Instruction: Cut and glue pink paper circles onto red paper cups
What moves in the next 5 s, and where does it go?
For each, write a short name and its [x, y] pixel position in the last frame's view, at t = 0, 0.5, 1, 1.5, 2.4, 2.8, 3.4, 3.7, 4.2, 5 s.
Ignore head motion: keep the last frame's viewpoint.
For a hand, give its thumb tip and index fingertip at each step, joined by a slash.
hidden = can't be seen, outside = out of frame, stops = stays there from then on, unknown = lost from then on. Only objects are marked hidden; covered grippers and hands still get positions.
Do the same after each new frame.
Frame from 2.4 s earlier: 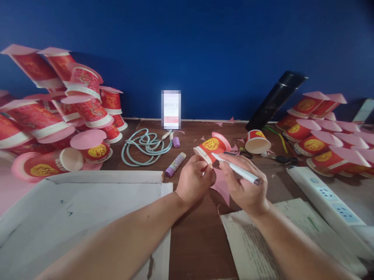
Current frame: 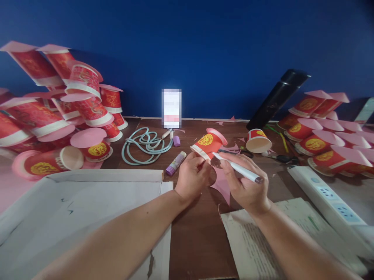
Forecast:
white marker pen: [238, 168] [246, 164] [237, 159] [237, 164] [238, 176] [234, 173] [235, 173] [237, 172] [239, 171] [235, 173]
left hand: [208, 160]/[204, 174] [207, 155]/[209, 162] [209, 154]/[214, 153] [212, 155]/[215, 155] [213, 155]/[214, 157] [213, 156]/[216, 158] [212, 156]/[213, 156] [210, 155]/[212, 156] [208, 154]/[210, 155] [213, 155]/[215, 159]
right hand: [224, 164]/[219, 155] [231, 160]/[229, 149] [223, 151]/[221, 148] [225, 153]/[225, 155] [222, 172]/[218, 156] [221, 170]/[217, 154] [222, 170]/[217, 154] [223, 169]/[219, 154] [224, 167]/[221, 152] [221, 170]/[218, 153]

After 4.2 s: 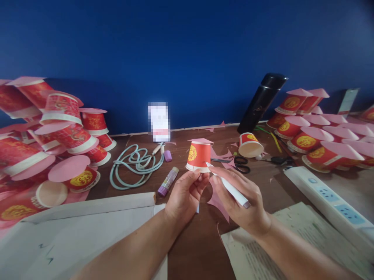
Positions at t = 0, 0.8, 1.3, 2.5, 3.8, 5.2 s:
left hand: [198, 170]/[201, 171] [203, 171]/[206, 175] stops
right hand: [216, 183]/[210, 170] [213, 187]/[206, 172] [212, 187]/[204, 175] [216, 184]/[208, 174] [218, 179]/[211, 170] [218, 180]/[213, 171]

